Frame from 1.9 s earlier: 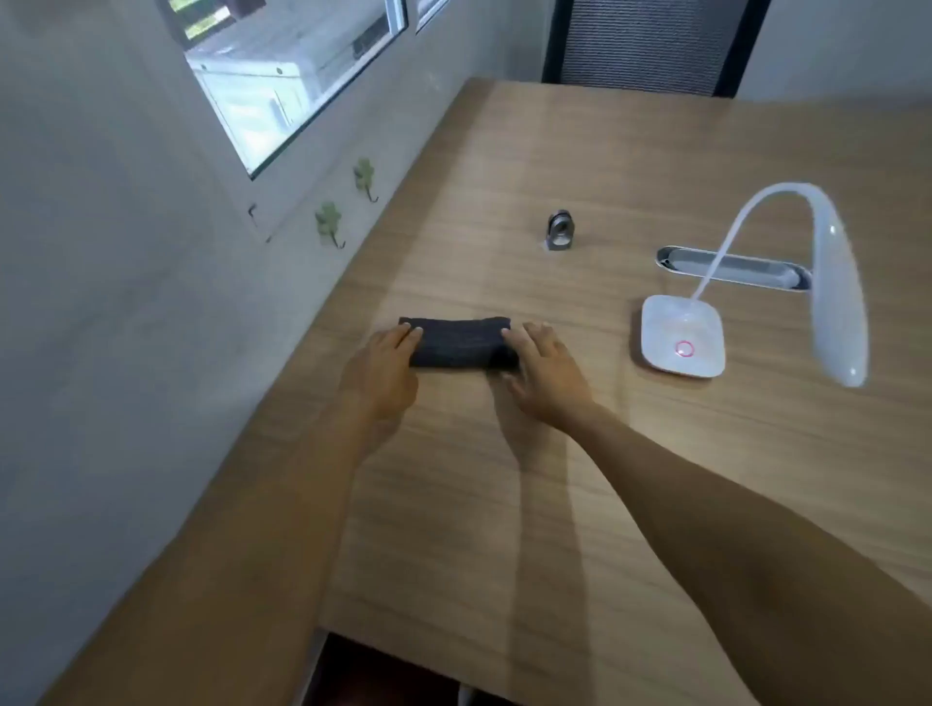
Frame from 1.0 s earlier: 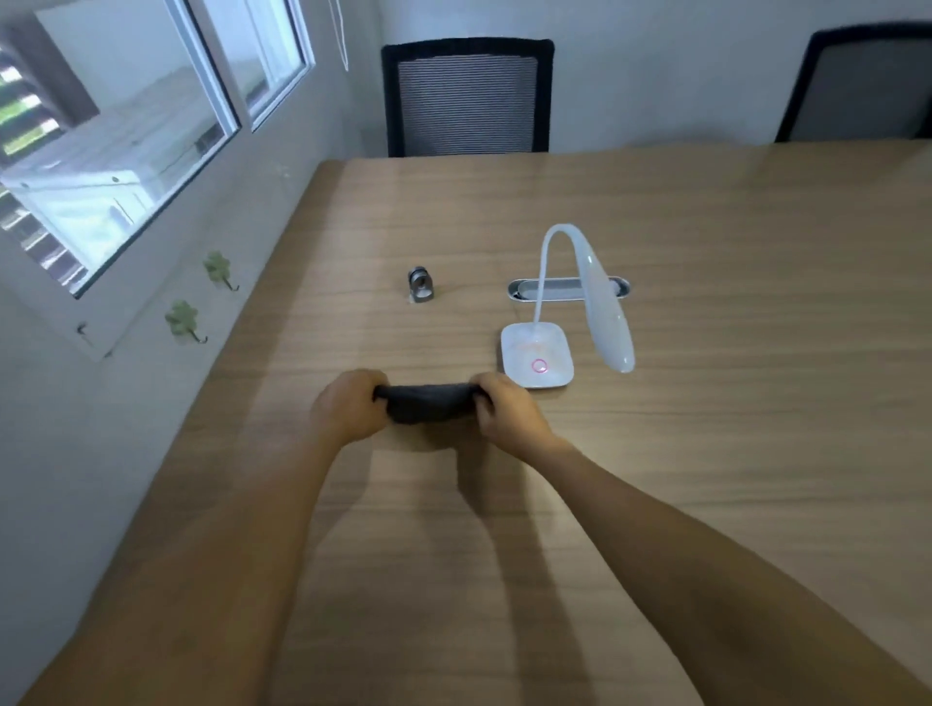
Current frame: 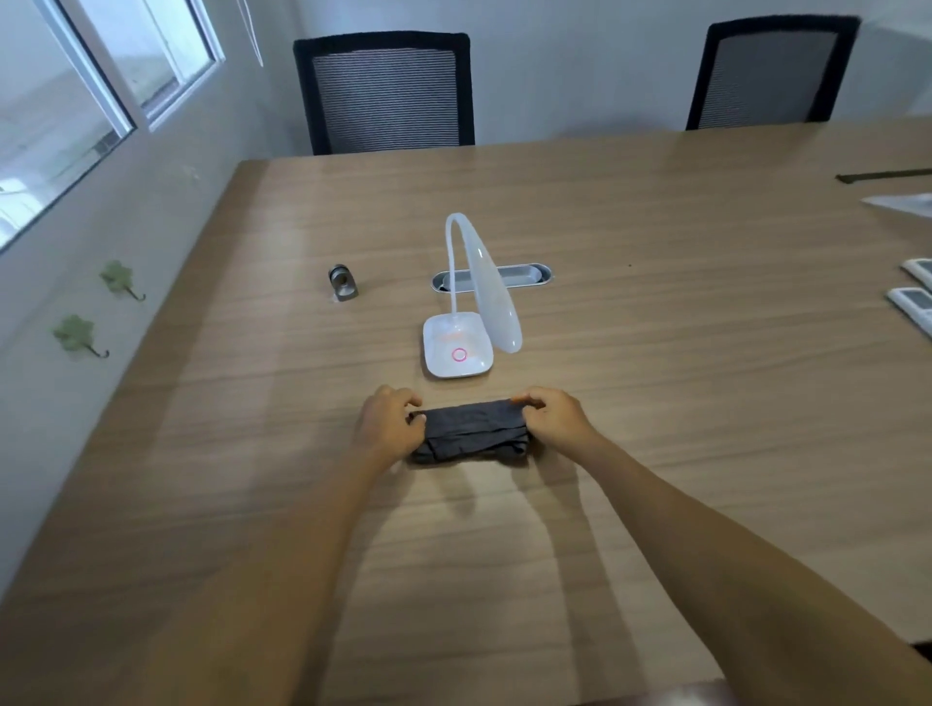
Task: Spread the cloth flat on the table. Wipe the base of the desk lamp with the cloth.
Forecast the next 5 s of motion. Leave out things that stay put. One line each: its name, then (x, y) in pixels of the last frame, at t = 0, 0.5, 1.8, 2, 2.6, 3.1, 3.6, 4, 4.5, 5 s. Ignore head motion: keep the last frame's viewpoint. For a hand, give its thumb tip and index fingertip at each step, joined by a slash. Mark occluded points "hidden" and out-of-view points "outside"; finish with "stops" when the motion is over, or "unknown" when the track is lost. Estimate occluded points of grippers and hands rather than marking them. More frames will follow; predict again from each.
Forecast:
dark gray cloth: (470, 432) (475, 433) (473, 430) (477, 423) (466, 384) (442, 371) (449, 371) (451, 369) (453, 357) (463, 356)
left hand: (420, 417)/(416, 406) (424, 435)/(431, 418) (430, 446)/(427, 419) (444, 458)/(422, 423) (424, 360)/(418, 375) (410, 320)/(419, 304) (421, 333)/(438, 317) (443, 273)/(445, 259) (467, 209)/(469, 242) (464, 211)/(458, 237)
right hand: (533, 411)/(512, 402) (534, 408)/(526, 415) (517, 403)/(535, 417) (510, 390)/(530, 396) (505, 334)/(523, 330) (453, 360)/(468, 339) (442, 371)/(446, 341) (438, 369)/(448, 335) (432, 353)/(444, 322) (454, 357)/(457, 336)

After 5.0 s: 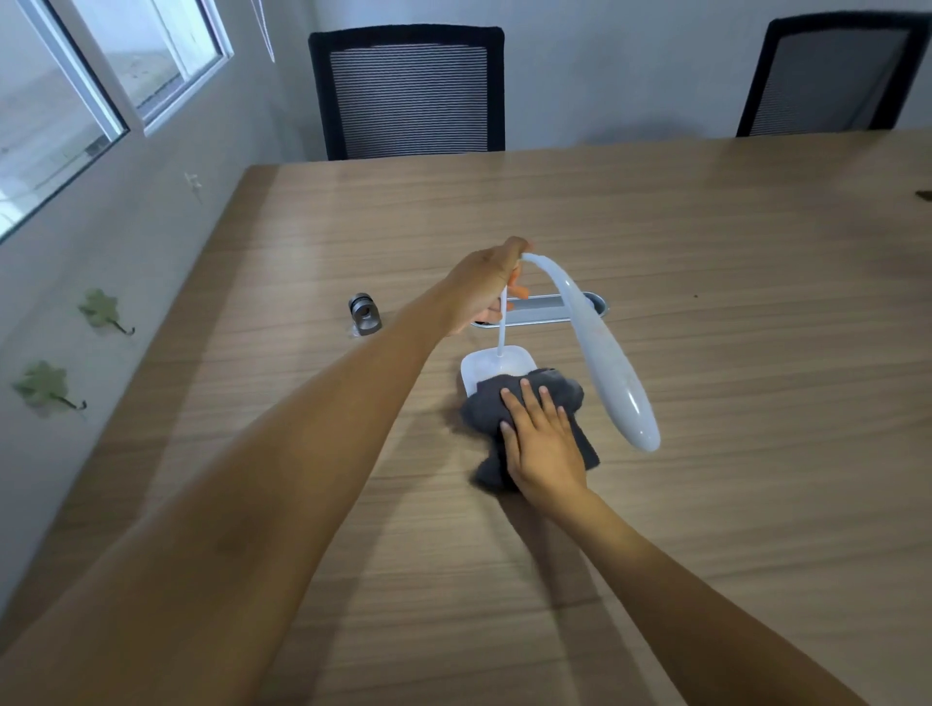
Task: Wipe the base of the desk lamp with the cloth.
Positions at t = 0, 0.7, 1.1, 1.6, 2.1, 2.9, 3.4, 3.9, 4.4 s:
dark gray cloth: (514, 415) (533, 391) (520, 401) (521, 388) (534, 431) (501, 426) (546, 444) (529, 413) (503, 393)
white gooseneck desk lamp: (606, 358) (607, 363) (605, 365) (605, 371) (601, 373) (601, 374) (601, 373) (603, 375) (606, 379)
left hand: (528, 243)/(521, 277) (534, 253)/(525, 286) (530, 254)/(524, 287) (534, 255)/(526, 291) (537, 257)/(529, 291) stops
right hand: (506, 419)/(505, 388) (542, 385)/(543, 363) (480, 421)/(487, 391) (500, 389)/(506, 364) (510, 476)/(495, 445) (469, 458)/(460, 436) (576, 432)/(560, 422) (538, 394)/(545, 384) (505, 412)/(512, 371)

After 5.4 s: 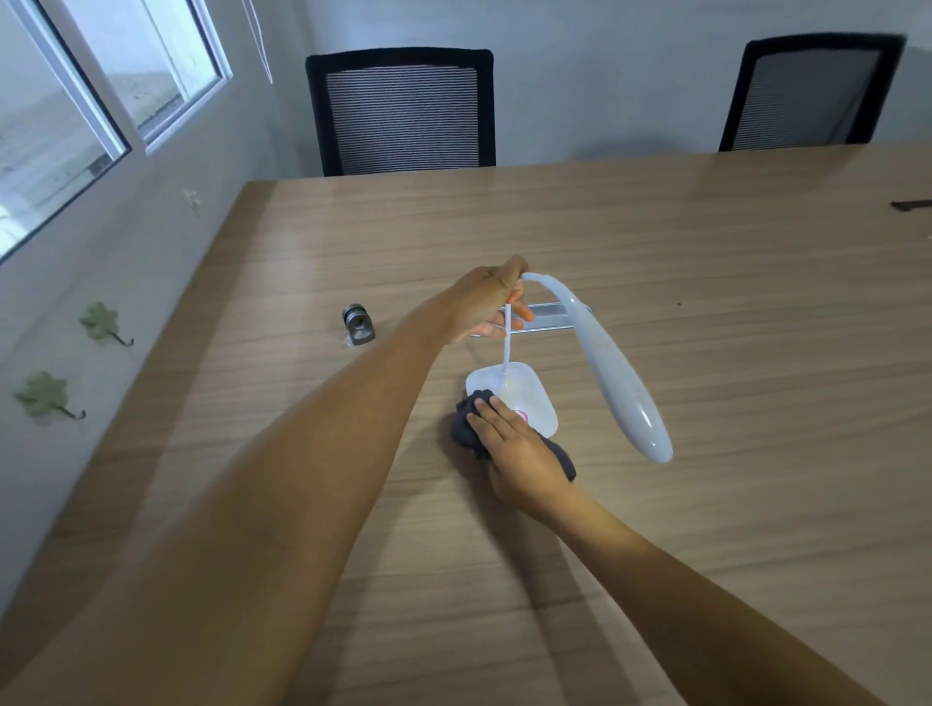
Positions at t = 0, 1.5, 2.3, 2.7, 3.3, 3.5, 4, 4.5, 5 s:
dark gray cloth: (478, 425) (526, 387) (515, 399) (536, 448) (525, 417) (530, 414) (521, 409) (484, 408) (460, 405)
white gooseneck desk lamp: (612, 371) (610, 374) (604, 377) (593, 384) (600, 385) stops
right hand: (491, 451)/(472, 406) (535, 403)/(522, 385) (524, 420)/(511, 384) (547, 461)/(524, 450) (548, 386)/(563, 387) (530, 412)/(546, 392) (526, 441)/(516, 414) (495, 432)/(491, 388) (477, 414)/(472, 381)

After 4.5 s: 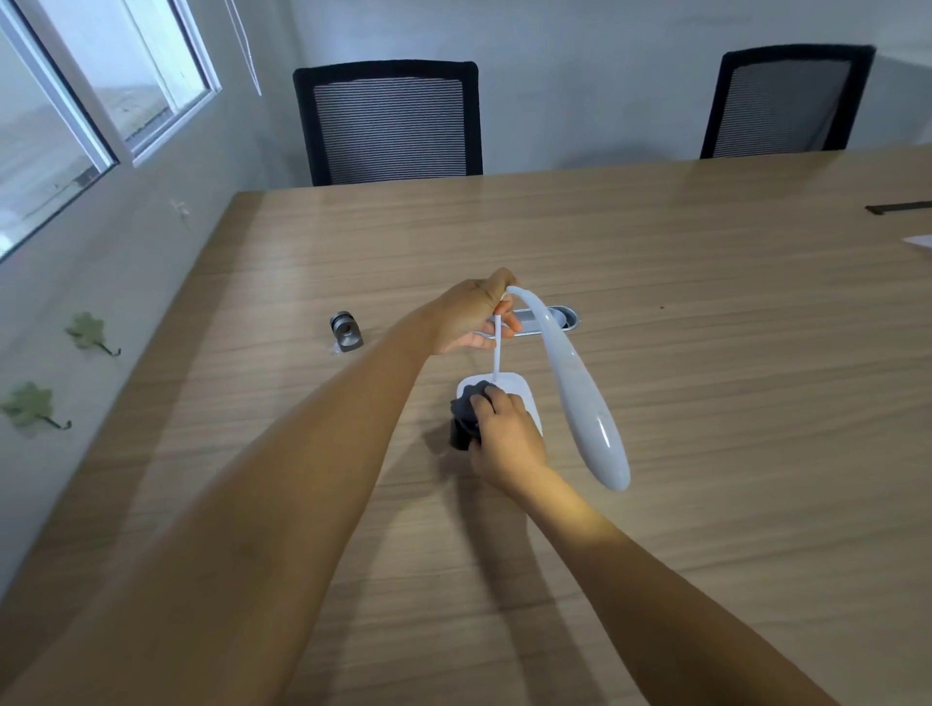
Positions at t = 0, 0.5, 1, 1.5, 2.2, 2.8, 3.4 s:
dark gray cloth: (469, 412) (446, 409) (455, 409) (445, 405) (454, 407) (454, 405) (505, 417)
right hand: (481, 435)/(476, 392) (462, 418)/(458, 385) (469, 428)/(460, 391) (461, 425)/(453, 383) (471, 429)/(463, 389) (471, 428)/(464, 390) (513, 428)/(513, 421)

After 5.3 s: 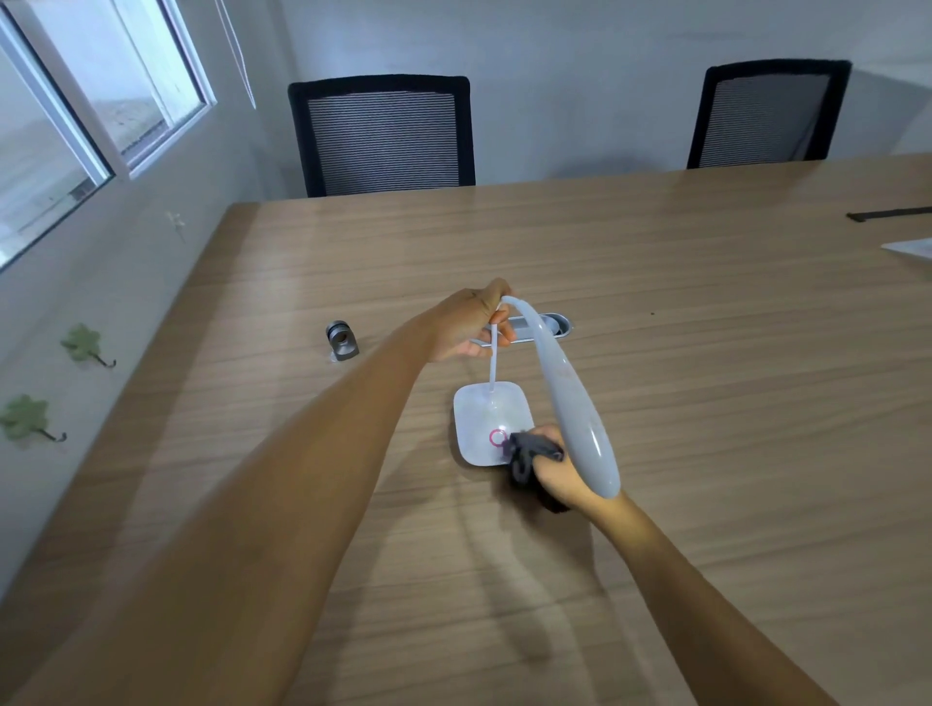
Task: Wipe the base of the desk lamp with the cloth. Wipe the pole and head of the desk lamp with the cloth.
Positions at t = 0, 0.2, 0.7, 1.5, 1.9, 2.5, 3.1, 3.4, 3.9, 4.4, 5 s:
dark gray cloth: (533, 461) (529, 457) (518, 447) (501, 432) (518, 390) (518, 408) (458, 397) (450, 397) (440, 396) (642, 469) (564, 409)
white gooseneck desk lamp: (571, 396) (572, 398) (574, 397) (568, 397) (575, 398) (584, 397) (578, 400) (579, 400) (578, 401) (565, 395) (534, 351)

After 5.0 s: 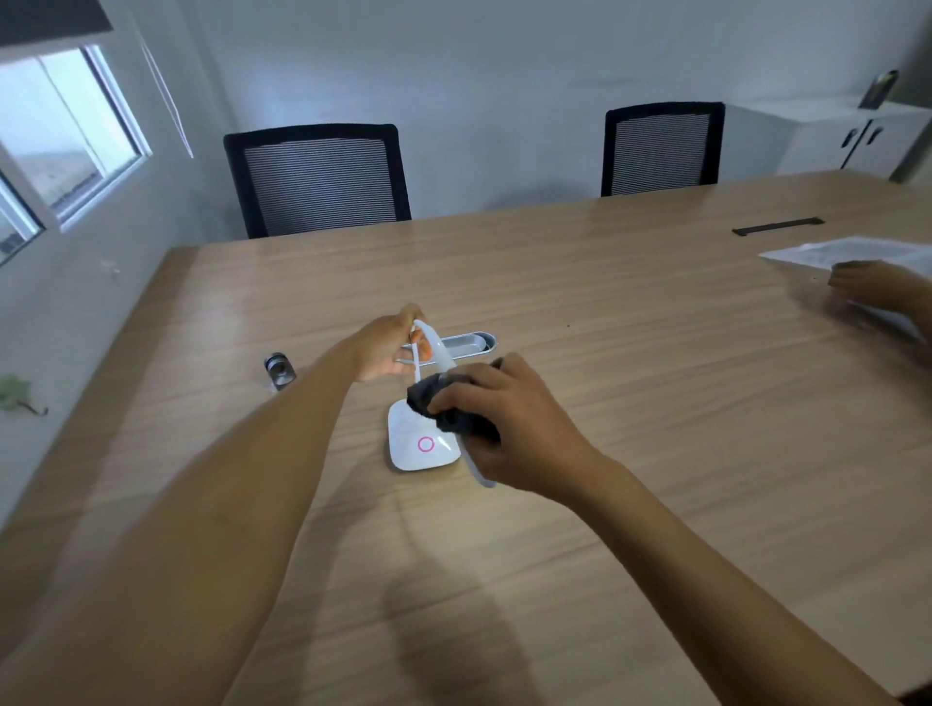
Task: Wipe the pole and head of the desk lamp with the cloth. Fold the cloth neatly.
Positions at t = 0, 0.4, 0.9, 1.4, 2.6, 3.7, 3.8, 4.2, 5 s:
dark gray cloth: (449, 406) (476, 460) (494, 426) (490, 388) (501, 499) (515, 485) (515, 486) (462, 546) (291, 566)
white gooseneck desk lamp: (444, 364) (463, 395) (440, 407) (455, 413) (446, 410) stops
left hand: (418, 323)/(418, 335) (420, 323)/(415, 332) (420, 326)/(419, 332) (422, 324)/(419, 332) (424, 322)/(424, 333) (406, 315)/(423, 334) (391, 336)/(407, 355) (409, 529)/(396, 521) (243, 559)/(240, 548)
right hand: (470, 421)/(435, 412) (505, 475)/(464, 459) (511, 435)/(476, 417) (513, 394)/(482, 379) (528, 496)/(488, 494) (502, 512)/(497, 477) (504, 509)/(497, 479) (476, 494)/(469, 481) (340, 518)/(332, 507)

